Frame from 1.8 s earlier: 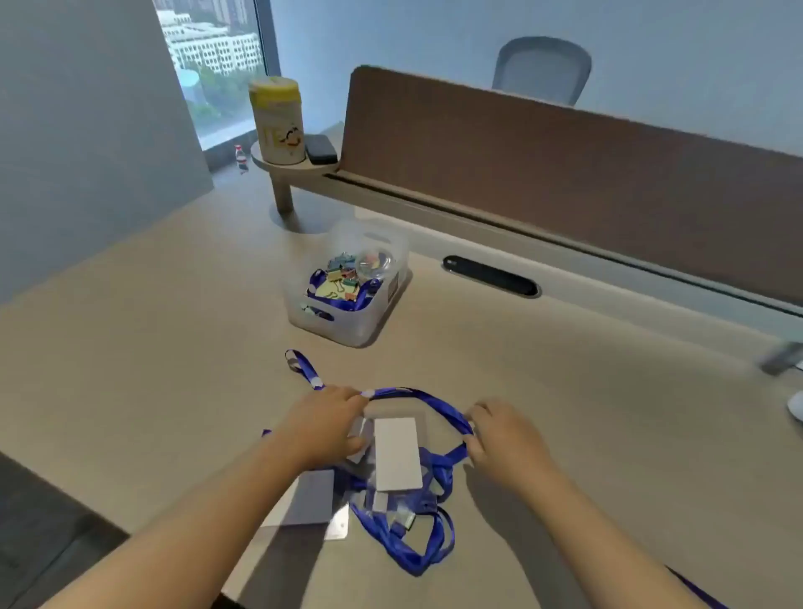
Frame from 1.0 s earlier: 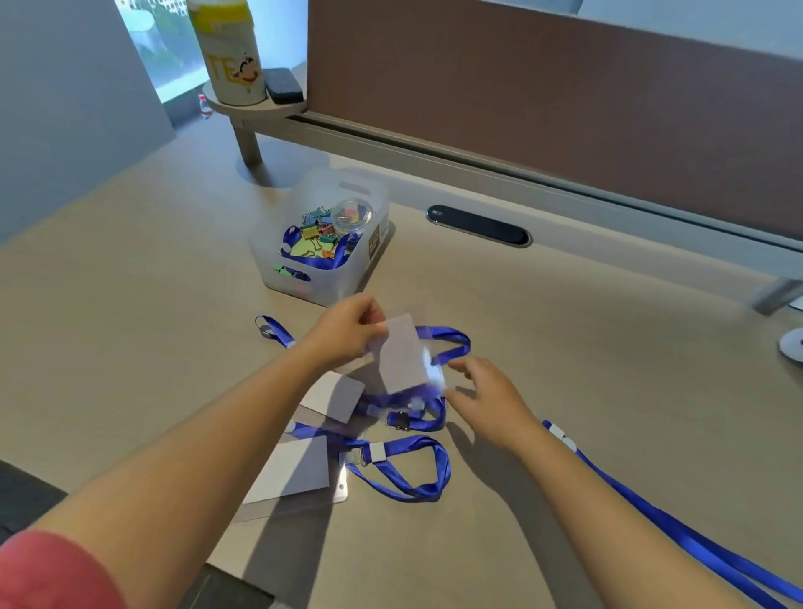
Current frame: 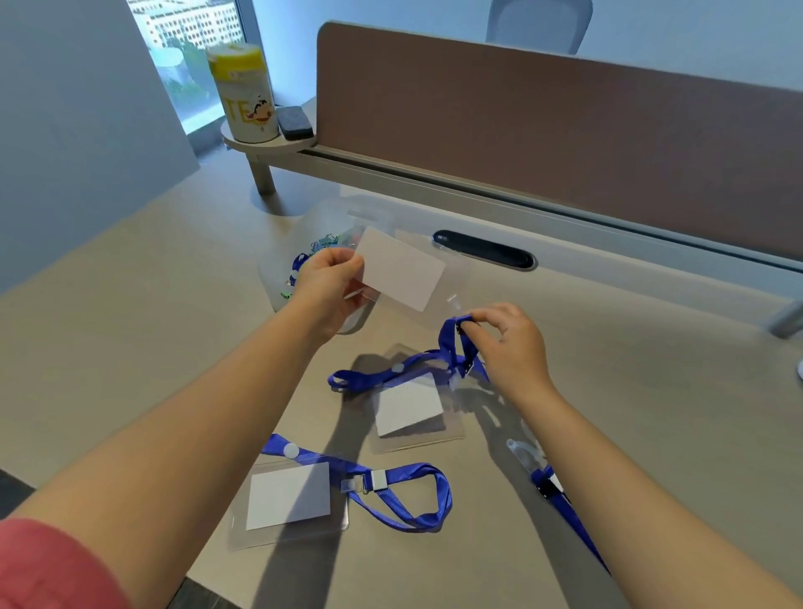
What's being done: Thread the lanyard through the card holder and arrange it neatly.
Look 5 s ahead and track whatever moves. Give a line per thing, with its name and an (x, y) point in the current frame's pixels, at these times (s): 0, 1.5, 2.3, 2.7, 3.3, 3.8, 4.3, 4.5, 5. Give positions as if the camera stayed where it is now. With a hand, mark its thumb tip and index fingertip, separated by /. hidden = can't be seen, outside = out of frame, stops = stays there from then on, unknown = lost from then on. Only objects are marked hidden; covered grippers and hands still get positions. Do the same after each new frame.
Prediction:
clear card holder with white card: (401, 269) (401, 269) (401, 301) (410, 317) (431, 335) (399, 309) (393, 331) (389, 322) (405, 293)
blue lanyard: (457, 342) (475, 365) (469, 356) (475, 361) (468, 357) (480, 357) (469, 352) (442, 330) (471, 336)
left hand: (361, 255)/(365, 257) (397, 260)/(392, 258) (416, 242)/(410, 234) (411, 250)/(412, 252) (419, 254)/(437, 267) (434, 253)/(425, 264) (424, 238)/(429, 265) (419, 233)/(422, 261) (417, 241)/(417, 256)
right hand: (466, 316)/(459, 312) (420, 243)/(436, 267) (417, 260)/(407, 265) (410, 256)/(409, 270) (427, 250)/(422, 264) (431, 264)/(432, 280) (427, 248)/(429, 275) stops

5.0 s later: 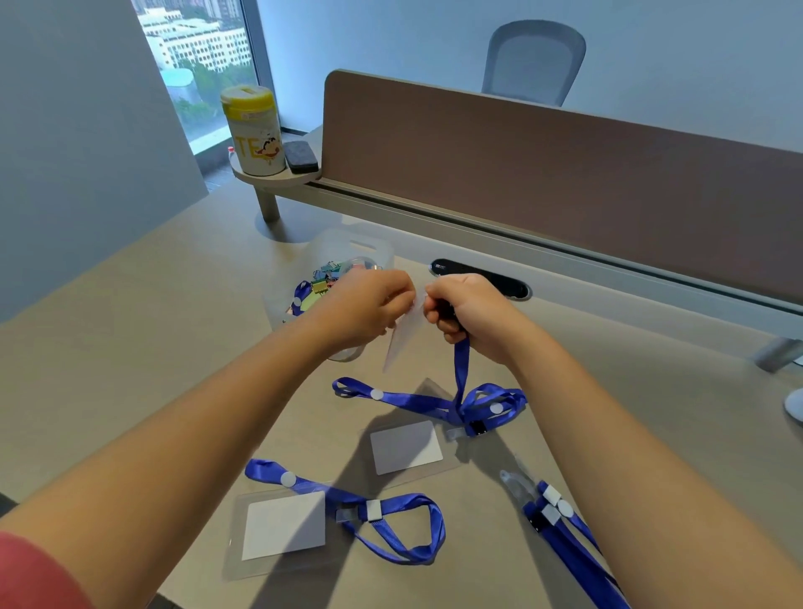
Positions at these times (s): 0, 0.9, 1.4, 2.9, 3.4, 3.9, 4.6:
clear card holder with white card: (401, 333) (401, 360) (398, 325) (428, 401) (415, 390) (344, 326) (241, 266)
blue lanyard: (463, 374) (428, 362) (437, 354) (498, 430) (497, 439) (435, 326) (314, 295)
left hand: (414, 283)/(413, 295) (407, 282)/(410, 291) (430, 306)/(436, 285) (429, 370)/(423, 369) (415, 361)/(409, 367) (339, 296)/(338, 311) (236, 237)/(239, 246)
right hand: (427, 293)/(424, 311) (414, 288)/(411, 307) (442, 268)/(448, 283) (484, 426)/(502, 443) (494, 404)/(503, 412) (427, 288)/(431, 294) (313, 272)/(319, 275)

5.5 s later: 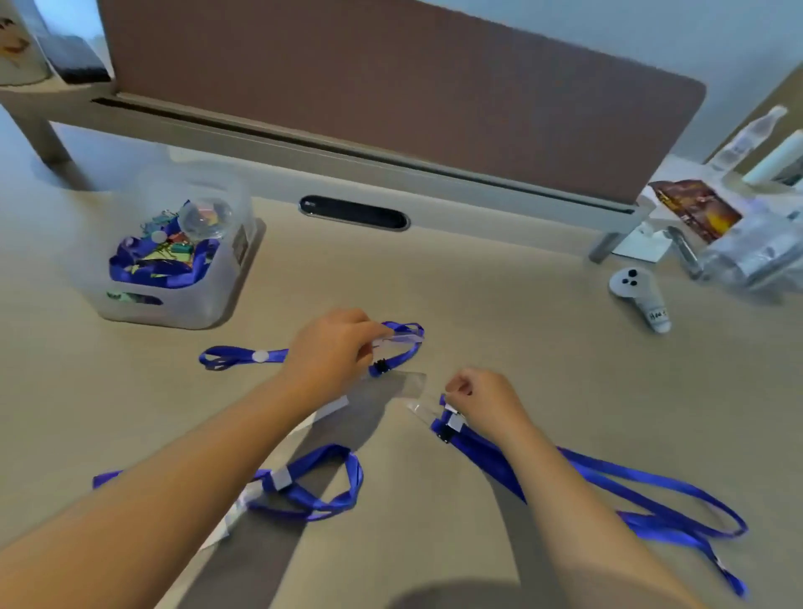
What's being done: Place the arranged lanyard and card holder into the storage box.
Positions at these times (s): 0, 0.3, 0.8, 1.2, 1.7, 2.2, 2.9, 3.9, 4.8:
clear card holder with white card: (386, 342) (381, 350) (371, 365) (347, 408) (326, 415) (302, 353) (326, 314) (297, 351) (285, 343)
blue lanyard with white clasp: (565, 471) (583, 476) (547, 483) (550, 566) (400, 539) (369, 517) (354, 476) (378, 460) (363, 453)
left hand: (369, 331)/(392, 316) (364, 383)/(387, 374) (350, 362)/(362, 343) (330, 396)/(331, 387) (325, 388)/(338, 359) (295, 334)/(302, 287) (293, 326)/(323, 300) (303, 323)/(312, 317) (283, 312)/(280, 334)
right hand: (453, 391)/(444, 391) (429, 414)/(436, 406) (455, 391)/(454, 377) (447, 394)/(435, 378) (351, 381)/(346, 392) (321, 331)/(314, 369) (337, 325)/(320, 344) (307, 327)/(296, 328) (282, 315)/(273, 327)

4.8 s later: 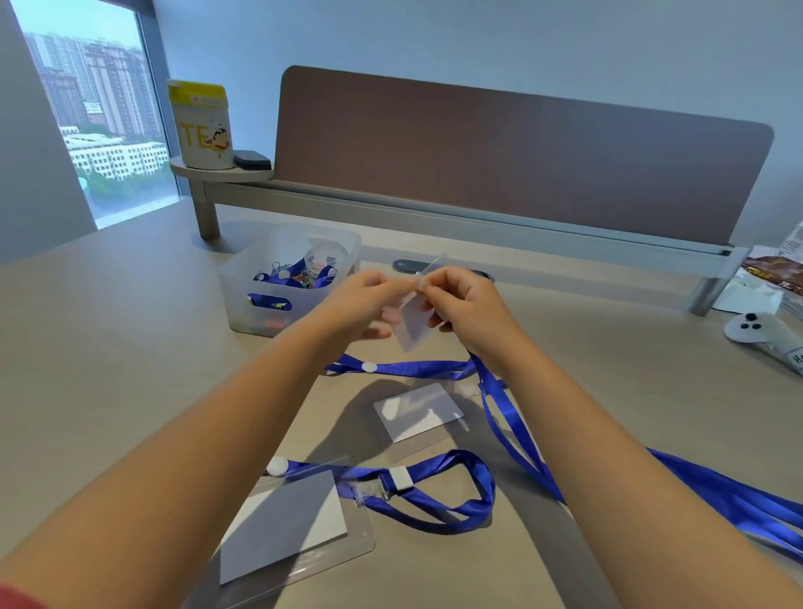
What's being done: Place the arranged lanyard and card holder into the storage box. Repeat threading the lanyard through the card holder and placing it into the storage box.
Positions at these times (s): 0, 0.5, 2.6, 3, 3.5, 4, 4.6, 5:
clear card holder with white card: (417, 311) (410, 273) (403, 296) stops
clear card holder with white card: (419, 412) (419, 412) (419, 412) (419, 412) (433, 408) (413, 367) (391, 348) (398, 344)
blue lanyard: (414, 369) (414, 369) (414, 369) (414, 369) (452, 379) (474, 367) (457, 381) (436, 365)
blue lanyard with white clasp: (508, 421) (512, 435) (564, 314) (574, 319) stops
left hand: (418, 278)/(414, 300) (413, 282)/(418, 287) (413, 296)/(397, 298) (412, 306)/(409, 302) (423, 428)/(398, 384) (393, 343)/(403, 340) (370, 320)/(361, 310) (404, 310)/(410, 282)
right hand: (419, 278)/(410, 290) (450, 294)/(447, 304) (588, 323)/(579, 313) (550, 304)/(537, 308) (497, 359)/(487, 362) (474, 379)/(461, 348) (443, 328)/(434, 327) (437, 304)/(430, 305)

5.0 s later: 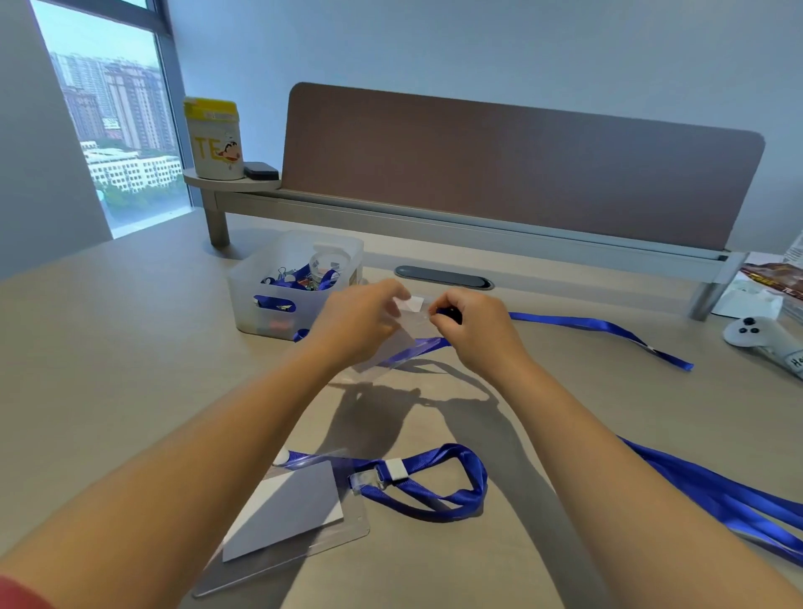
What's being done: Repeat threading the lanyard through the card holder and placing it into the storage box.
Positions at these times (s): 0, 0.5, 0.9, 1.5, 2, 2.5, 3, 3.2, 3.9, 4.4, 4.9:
clear card holder with white card: (395, 342) (400, 346) (409, 350) (411, 350) (406, 343) (404, 306) (386, 273) (350, 329) (326, 344) (271, 309) (201, 276)
blue lanyard: (420, 349) (440, 360) (432, 386) (443, 404) (437, 403) (457, 393) (458, 389) (454, 379) (408, 344) (376, 294) (304, 247)
left hand: (401, 309)/(407, 283) (408, 304)/(409, 295) (407, 317)/(397, 312) (405, 321)/(391, 310) (401, 270)/(406, 275) (393, 294)/(388, 291) (371, 279)/(363, 269) (336, 298)/(342, 299) (310, 316)/(319, 320) (261, 274)/(267, 279) (181, 249)/(191, 254)
right hand: (432, 303)/(426, 305) (427, 305)/(423, 309) (424, 301)/(419, 307) (423, 289)/(417, 296) (425, 286)/(418, 291) (431, 280)/(442, 292) (427, 284)/(428, 287) (436, 295)/(428, 289) (422, 357)/(425, 358) (371, 266)/(371, 256) (311, 230)/(312, 230)

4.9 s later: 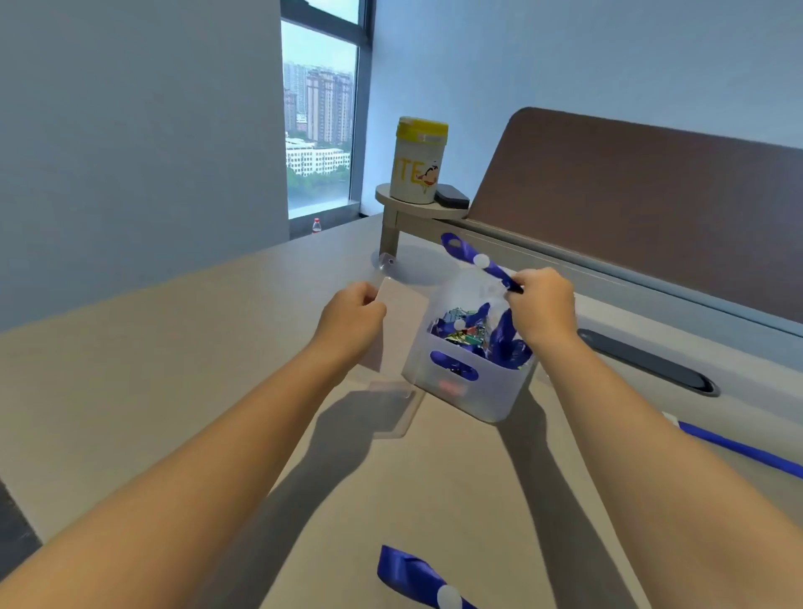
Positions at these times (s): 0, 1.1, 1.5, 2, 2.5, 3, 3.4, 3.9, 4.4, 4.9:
clear card holder with white card: (394, 326) outside outside outside (792, 547) (782, 542) (794, 540) (709, 437) outside outside
blue lanyard: (502, 308) (492, 342) stops
left hand: (381, 293)/(388, 299) (801, 526)/outside outside outside/(781, 506) (779, 479)/(786, 462) (794, 492)/(789, 451) (794, 489)/outside (680, 529)/(763, 488) outside outside
right hand: (512, 286)/(508, 283) outside outside outside outside outside outside outside outside outside/(794, 503)

